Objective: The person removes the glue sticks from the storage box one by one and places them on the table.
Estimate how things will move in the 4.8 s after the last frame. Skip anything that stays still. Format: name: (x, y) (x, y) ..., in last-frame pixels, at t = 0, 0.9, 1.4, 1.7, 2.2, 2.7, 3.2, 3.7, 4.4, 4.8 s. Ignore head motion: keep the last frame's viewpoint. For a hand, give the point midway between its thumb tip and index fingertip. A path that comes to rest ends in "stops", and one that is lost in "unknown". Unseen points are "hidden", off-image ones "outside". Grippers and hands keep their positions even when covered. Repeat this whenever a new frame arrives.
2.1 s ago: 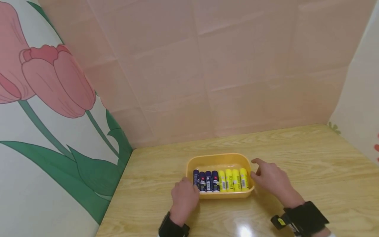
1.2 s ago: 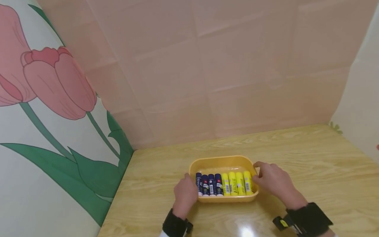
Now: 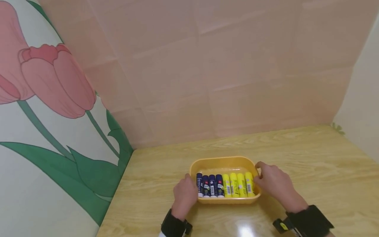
yellow glue stick: (250, 184) (250, 184) (250, 184) (250, 184) (247, 186) (244, 189) (241, 192) (242, 192) (239, 185) (239, 183)
right hand: (267, 174) (267, 173) (260, 174) (258, 174) (255, 175) stops

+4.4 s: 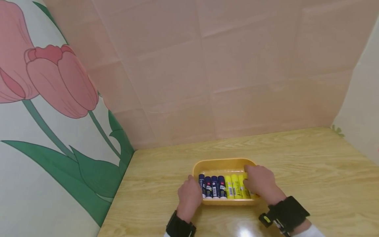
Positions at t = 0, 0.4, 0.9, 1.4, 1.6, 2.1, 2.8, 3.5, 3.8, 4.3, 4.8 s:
yellow glue stick: (249, 184) (249, 183) (249, 184) (250, 183) (250, 183) (251, 182) (252, 181) (254, 179) (255, 178) (262, 178) (269, 178)
right hand: (256, 178) (256, 177) (256, 176) (255, 175) (254, 174) (255, 173) (256, 172) (258, 168) (260, 168) (264, 167) (272, 167)

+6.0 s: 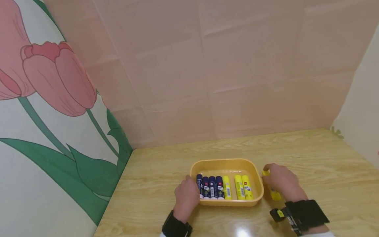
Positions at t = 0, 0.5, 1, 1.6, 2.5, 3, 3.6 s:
right hand: (274, 174) (275, 174) (274, 173) (274, 172) (275, 172) (275, 172) (269, 166)

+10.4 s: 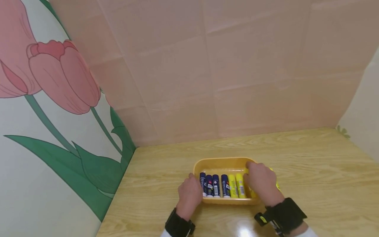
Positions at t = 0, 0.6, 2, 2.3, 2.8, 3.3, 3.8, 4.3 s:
yellow glue stick: (250, 183) (253, 179) (275, 172) (281, 173) (284, 176) (285, 178) (284, 180) (283, 180)
right hand: (257, 173) (257, 168) (281, 161) (286, 162) (291, 165) (292, 167) stops

